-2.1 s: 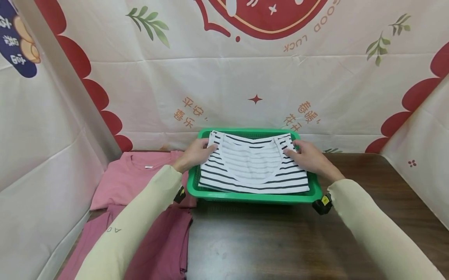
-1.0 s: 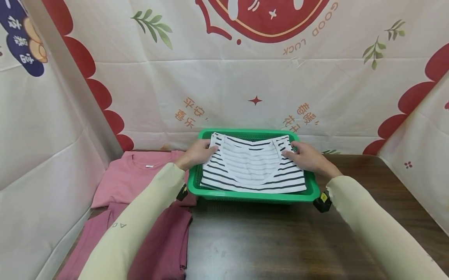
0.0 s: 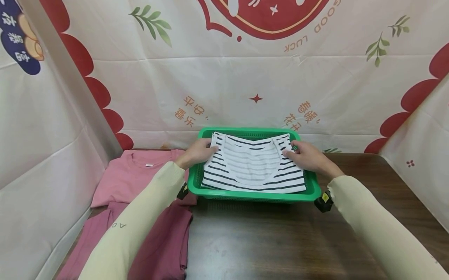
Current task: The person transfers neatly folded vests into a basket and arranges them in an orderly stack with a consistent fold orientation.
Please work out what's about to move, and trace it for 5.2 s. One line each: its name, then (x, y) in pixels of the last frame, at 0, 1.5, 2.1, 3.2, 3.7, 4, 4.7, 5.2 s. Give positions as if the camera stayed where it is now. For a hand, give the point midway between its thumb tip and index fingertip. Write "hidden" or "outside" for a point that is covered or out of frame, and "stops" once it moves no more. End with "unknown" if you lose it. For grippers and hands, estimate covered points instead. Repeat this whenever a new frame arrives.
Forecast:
left hand: (227, 146) (226, 151) (226, 152) (223, 150) (223, 149) (223, 149) (227, 155) (221, 162)
right hand: (291, 152) (291, 153) (291, 153) (293, 158) (294, 157) (293, 156) (293, 160) (286, 170)

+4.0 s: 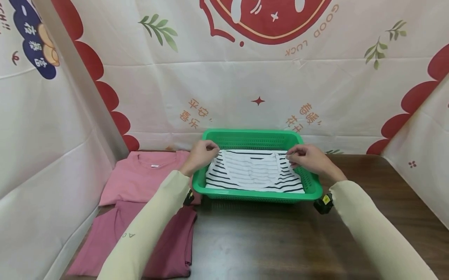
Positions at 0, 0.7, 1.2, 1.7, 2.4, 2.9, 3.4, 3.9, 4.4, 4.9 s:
left hand: (226, 149) (230, 155) (224, 162) (207, 171) (186, 190) (172, 196) (162, 199) (147, 201) (131, 204) (113, 209)
right hand: (295, 157) (295, 160) (287, 169) (273, 181) (243, 213) (229, 229) (211, 236) (203, 240) (198, 238) (195, 234)

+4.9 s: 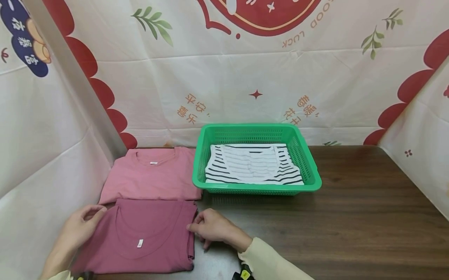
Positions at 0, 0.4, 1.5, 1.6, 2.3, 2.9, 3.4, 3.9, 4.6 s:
right hand: (197, 230) (195, 229) (192, 226) (191, 228) (188, 232) (189, 231) (189, 232) (188, 231) (186, 229)

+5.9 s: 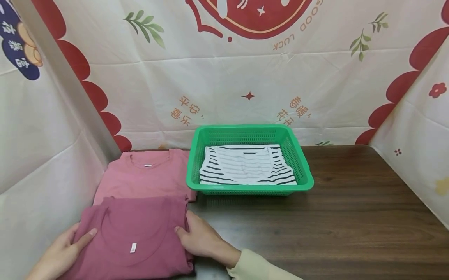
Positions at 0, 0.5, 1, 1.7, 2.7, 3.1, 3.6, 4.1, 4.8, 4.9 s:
dark mauve folded vest: (135, 237) (139, 232) (148, 222) (161, 213) (177, 202) (184, 198) (199, 189) (208, 184) (221, 174) (223, 173)
left hand: (100, 224) (103, 220) (113, 209) (128, 202) (146, 191) (154, 187) (169, 176) (182, 168) (196, 157) (198, 156)
right hand: (183, 223) (188, 216) (199, 206) (211, 198) (227, 191) (233, 186) (245, 177) (254, 172) (266, 162) (268, 161)

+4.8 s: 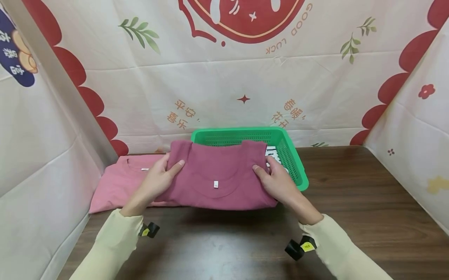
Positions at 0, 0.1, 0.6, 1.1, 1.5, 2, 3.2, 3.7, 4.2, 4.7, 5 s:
dark mauve folded vest: (217, 176) (219, 174) (227, 169) (234, 161) (238, 156) (241, 155) (243, 157) (242, 160) (242, 163) stops
left hand: (191, 159) (194, 158) (202, 153) (208, 149) (212, 144) (214, 144) (218, 152) (218, 152) (218, 153) (218, 152) (218, 156)
right hand: (261, 163) (263, 162) (270, 155) (276, 147) (280, 141) (281, 138) (282, 145) (281, 152) (281, 155) (278, 157) (278, 158)

